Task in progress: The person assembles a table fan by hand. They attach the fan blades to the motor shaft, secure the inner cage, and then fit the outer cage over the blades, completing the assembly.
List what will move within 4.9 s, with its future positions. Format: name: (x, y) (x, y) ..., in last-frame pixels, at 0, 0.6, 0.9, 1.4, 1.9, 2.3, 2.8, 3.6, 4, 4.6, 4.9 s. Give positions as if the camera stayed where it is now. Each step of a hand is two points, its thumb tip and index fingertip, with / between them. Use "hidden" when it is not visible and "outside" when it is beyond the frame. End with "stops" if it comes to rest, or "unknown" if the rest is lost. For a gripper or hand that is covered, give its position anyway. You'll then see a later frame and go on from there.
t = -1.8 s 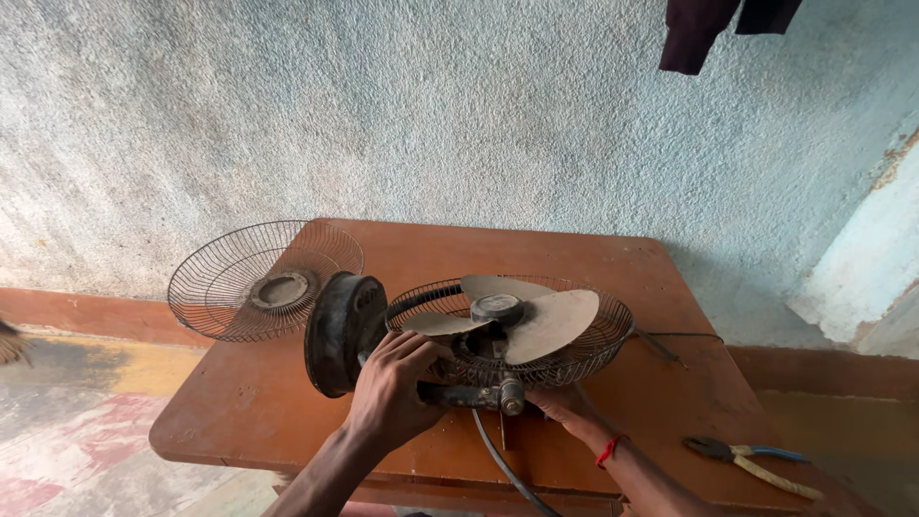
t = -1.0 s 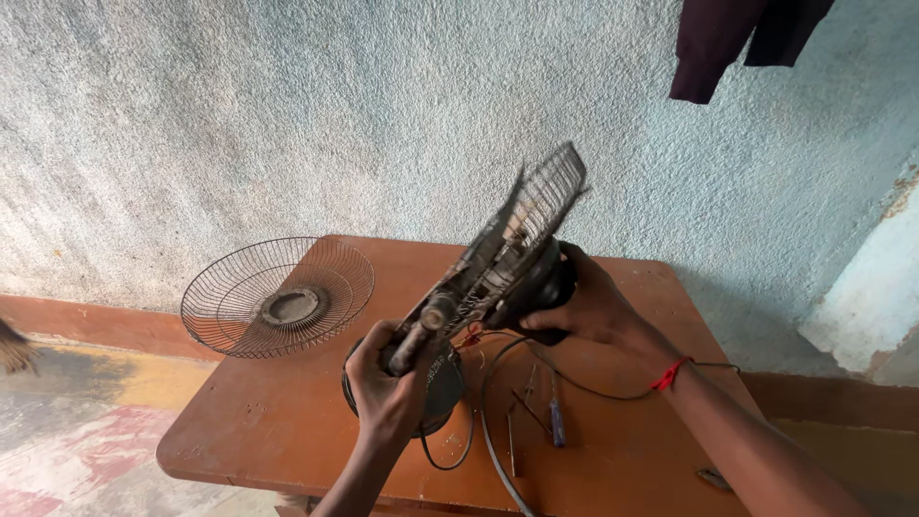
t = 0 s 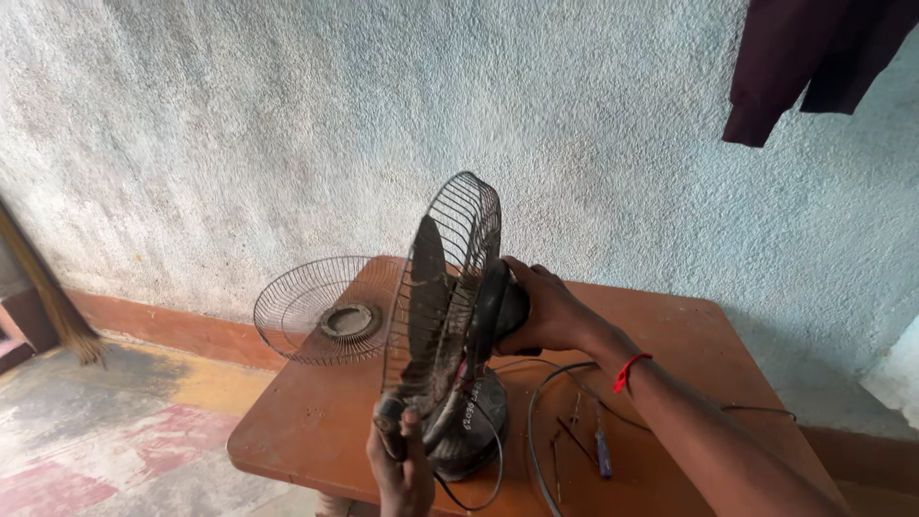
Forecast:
black table fan: (459, 330) (502, 328) (517, 328) (524, 328) (521, 326) (517, 328) (522, 323) (524, 328) stops
left hand: (408, 410)/(409, 406) (540, 457)/(507, 420) (589, 467)/(558, 424) (562, 473)/(565, 420) (495, 403)/(506, 394) (506, 327)/(462, 294) (516, 330)/(474, 291) (442, 246)/(423, 251) (417, 236)/(424, 262) (457, 267)/(436, 276) (442, 274)/(437, 272)
right hand: (499, 353)/(506, 254) (536, 339)/(517, 259) (570, 324)/(561, 264) (575, 320)/(566, 276) (590, 298)/(592, 279) (617, 268)/(591, 280) (589, 329)/(573, 285) (641, 289)/(613, 240) (636, 287)/(602, 245) (637, 280)/(627, 305) (633, 280)/(629, 309)

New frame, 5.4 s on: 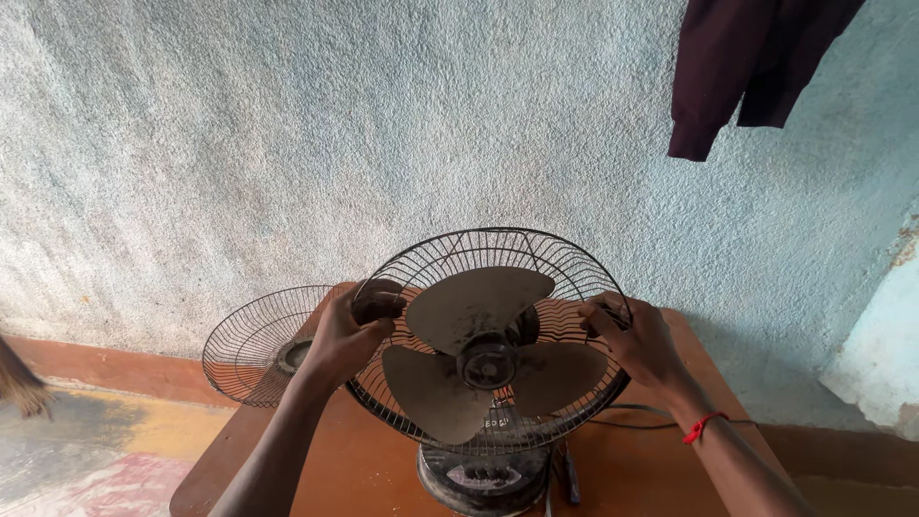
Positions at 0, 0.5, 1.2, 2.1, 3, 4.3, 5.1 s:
black table fan: (487, 362) (486, 361) (487, 356) (493, 353) (492, 362) (510, 350) (508, 349)
round wire front fan cage: (289, 350) (289, 350) (289, 350) (289, 350) (209, 436) (461, 441) (524, 380)
left hand: (394, 324)/(393, 292) (396, 300)/(396, 298) (357, 274)/(374, 278) (309, 423)/(303, 400) (191, 410)/(186, 380) (424, 309)/(344, 294) (473, 306)/(416, 221)
right hand: (583, 311)/(582, 318) (569, 330)/(581, 323) (591, 301)/(580, 314) (644, 264)/(600, 304) (676, 281)/(643, 292) (648, 355)/(619, 354) (630, 368)/(654, 321)

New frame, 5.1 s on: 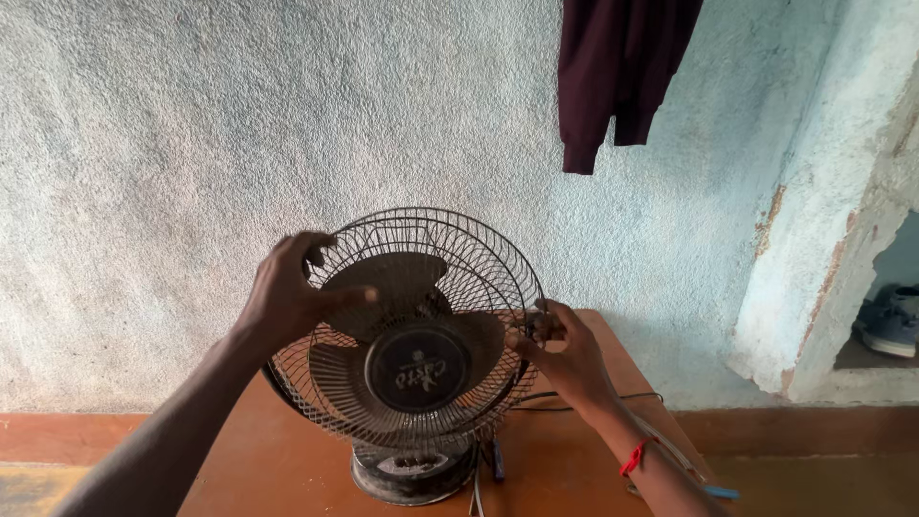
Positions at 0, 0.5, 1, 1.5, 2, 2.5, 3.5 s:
black table fan: (414, 345) (411, 330) stops
round wire front fan cage: (414, 356) (408, 334) stops
left hand: (372, 304)/(324, 242) (368, 280)/(321, 220) (365, 279)/(322, 219) (369, 274)/(324, 221) (367, 271)/(318, 220) (369, 262)/(299, 236) (366, 265)/(297, 243)
right hand: (510, 344)/(532, 308) (494, 328)/(525, 294) (495, 331)/(531, 291) (494, 324)/(528, 293) (491, 328)/(529, 307) (484, 362)/(532, 331) (499, 376)/(522, 342)

